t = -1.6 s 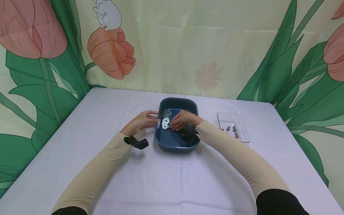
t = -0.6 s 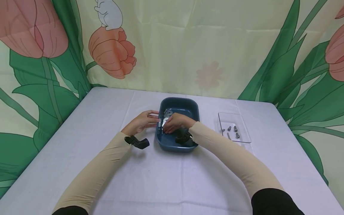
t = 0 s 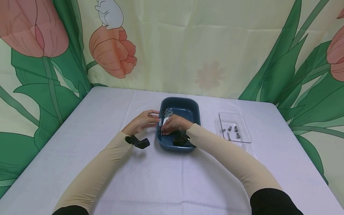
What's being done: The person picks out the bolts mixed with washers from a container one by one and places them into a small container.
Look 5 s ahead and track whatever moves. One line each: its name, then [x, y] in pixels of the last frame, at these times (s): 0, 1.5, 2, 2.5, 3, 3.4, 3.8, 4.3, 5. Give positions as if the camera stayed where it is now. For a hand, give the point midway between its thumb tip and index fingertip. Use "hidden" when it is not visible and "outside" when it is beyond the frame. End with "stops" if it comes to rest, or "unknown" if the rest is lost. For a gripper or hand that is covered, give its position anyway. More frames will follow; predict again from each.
small metal bolt: [162, 133] [163, 119] [171, 113] [185, 112] [198, 111] [212, 109] [224, 110] [234, 112] [233, 117]
right hand: [163, 130] [165, 117] [174, 112] [186, 110] [200, 108] [215, 107] [226, 108] [236, 111] [236, 113]

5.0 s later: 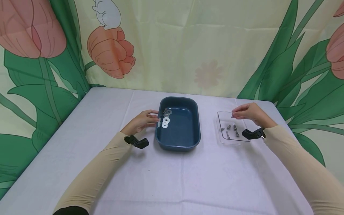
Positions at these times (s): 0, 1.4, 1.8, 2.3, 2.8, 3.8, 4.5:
small metal bolt: [233, 117] [224, 124] stops
right hand: [235, 113] [234, 115] [232, 114] [221, 108] [201, 105] [174, 107] [169, 109]

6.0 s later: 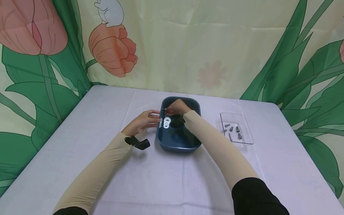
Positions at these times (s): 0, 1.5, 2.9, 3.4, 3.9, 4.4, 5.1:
small metal bolt: [166, 112] [166, 112] [167, 112] [177, 112] [193, 112] [210, 114] hidden
right hand: [167, 110] [166, 108] [168, 108] [179, 110] [195, 111] [212, 113] unknown

